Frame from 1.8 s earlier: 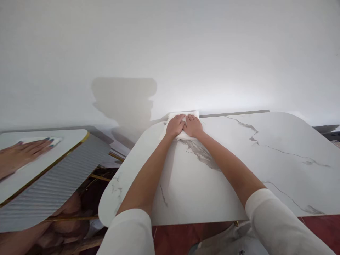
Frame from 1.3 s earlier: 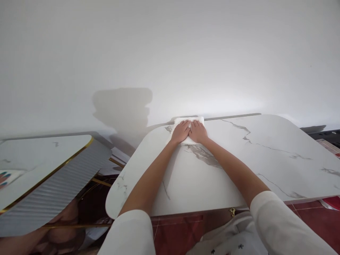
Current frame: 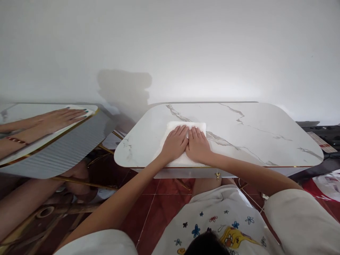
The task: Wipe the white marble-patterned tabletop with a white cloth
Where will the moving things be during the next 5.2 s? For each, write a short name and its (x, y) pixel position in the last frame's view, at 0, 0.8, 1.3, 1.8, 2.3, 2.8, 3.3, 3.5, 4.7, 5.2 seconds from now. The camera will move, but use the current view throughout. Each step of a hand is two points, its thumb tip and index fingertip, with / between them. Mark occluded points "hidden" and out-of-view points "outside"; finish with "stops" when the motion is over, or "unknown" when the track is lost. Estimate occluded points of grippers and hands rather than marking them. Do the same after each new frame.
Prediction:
folded white cloth: (185, 144) (191, 114) (192, 107) (196, 109) (192, 122) (184, 144) (191, 146) (193, 136) (196, 109) (199, 113)
left hand: (186, 138)/(189, 128) (190, 108)/(194, 105) (193, 103)/(196, 100) (197, 106)/(199, 102) (194, 118)/(197, 112) (185, 136)/(188, 127) (192, 140)/(193, 130) (194, 131)/(195, 123) (197, 106)/(198, 101) (201, 110)/(202, 104)
right hand: (187, 142)/(190, 129) (191, 112)/(194, 105) (194, 105)/(196, 100) (198, 109)/(201, 102) (195, 120)/(197, 113) (187, 140)/(189, 128) (194, 144)/(195, 131) (196, 135)/(197, 124) (198, 108)/(199, 102) (202, 112)/(203, 105)

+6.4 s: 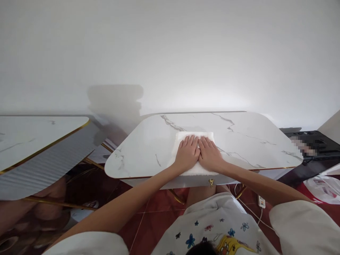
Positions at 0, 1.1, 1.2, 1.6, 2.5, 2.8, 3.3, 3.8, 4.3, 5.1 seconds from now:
folded white cloth: (195, 152) (193, 121) (193, 119) (194, 117) (196, 130) (196, 140) (200, 155) (203, 139) (199, 123) (201, 117)
left hand: (196, 147)/(197, 138) (194, 116)/(196, 113) (193, 115)/(195, 112) (196, 114)/(197, 110) (198, 127)/(200, 121) (197, 137)/(199, 130) (202, 151)/(202, 140) (205, 135)/(206, 128) (201, 118)/(202, 114) (203, 113)/(204, 111)
right hand: (199, 150)/(198, 139) (195, 119)/(196, 113) (194, 117)/(195, 112) (197, 116)/(197, 111) (200, 130)/(200, 122) (199, 140)/(200, 130) (205, 155)/(203, 142) (207, 138)/(206, 129) (202, 121)/(202, 115) (204, 116)/(204, 111)

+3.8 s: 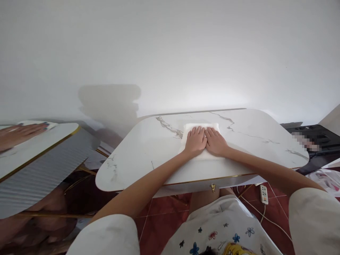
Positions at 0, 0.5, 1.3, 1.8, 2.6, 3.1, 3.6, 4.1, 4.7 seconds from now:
folded white cloth: (202, 141) (197, 123) (199, 117) (203, 119) (203, 142) (215, 158) (209, 133) (203, 119) (209, 116)
left hand: (204, 136)/(204, 129) (199, 118)/(200, 114) (201, 112)/(202, 110) (205, 115)/(205, 111) (206, 139)/(206, 130) (218, 153)/(217, 140) (211, 128)/(211, 122) (205, 114)/(207, 111) (211, 112)/(212, 108)
right hand: (206, 140)/(205, 130) (200, 121)/(199, 115) (202, 115)/(201, 110) (206, 118)/(205, 112) (208, 142)/(207, 131) (219, 156)/(216, 143) (212, 131)/(211, 122) (206, 117)/(206, 111) (212, 115)/(211, 109)

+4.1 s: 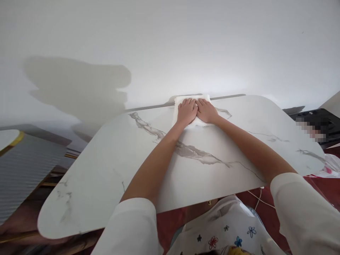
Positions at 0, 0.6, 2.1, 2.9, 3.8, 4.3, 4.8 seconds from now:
folded white cloth: (193, 111) (201, 108) (216, 160) (212, 123) (207, 106) (212, 108) (216, 127)
left hand: (196, 105)/(198, 101) (203, 102)/(204, 97) (221, 154)/(218, 138) (215, 118)/(214, 111) (210, 101)/(210, 97) (216, 104)/(215, 98) (219, 123)/(218, 114)
right hand: (197, 109)/(196, 101) (205, 106)/(203, 98) (223, 158)/(217, 140) (215, 122)/(213, 111) (210, 103)/(209, 96) (216, 107)/(216, 98) (220, 127)/(218, 115)

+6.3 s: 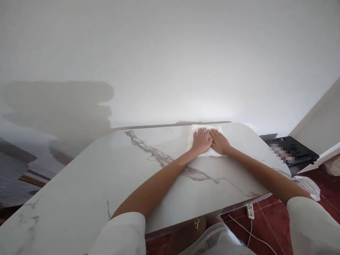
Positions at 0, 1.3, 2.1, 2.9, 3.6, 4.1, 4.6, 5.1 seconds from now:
folded white cloth: (207, 140) (209, 138) (219, 172) (214, 138) (208, 129) (213, 131) (219, 144) (224, 168)
left hand: (210, 137)/(210, 131) (213, 135)/(212, 129) (226, 170)/(222, 155) (218, 135)/(216, 129) (213, 126)/(212, 122) (219, 128)/(216, 123) (225, 142)/(222, 135) (230, 168)/(225, 154)
right hand: (209, 140)/(209, 131) (212, 138)/(212, 130) (226, 174)/(221, 157) (217, 139)/(214, 130) (212, 129)/(211, 122) (217, 131)/(215, 124) (223, 145)/(221, 135) (228, 171)/(225, 154)

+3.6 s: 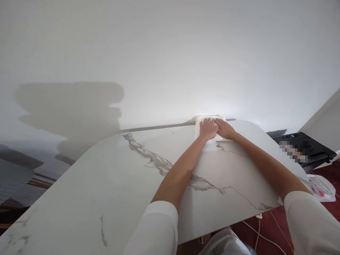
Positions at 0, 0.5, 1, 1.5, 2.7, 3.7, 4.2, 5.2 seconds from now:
folded white cloth: (211, 128) (217, 130) (224, 145) (230, 174) (225, 137) (222, 128) (232, 137) (253, 182)
left hand: (216, 125)/(215, 120) (223, 127)/(220, 121) (231, 143)/(227, 134) (238, 174)/(232, 157) (228, 134)/(228, 129) (226, 126)/(225, 122) (237, 135)/(234, 129) (267, 187)/(255, 165)
right hand: (216, 128)/(214, 121) (222, 130)/(219, 123) (228, 146)/(226, 135) (235, 176)/(231, 157) (227, 137)/(225, 129) (226, 128)/(223, 121) (236, 136)/(233, 129) (260, 185)/(253, 163)

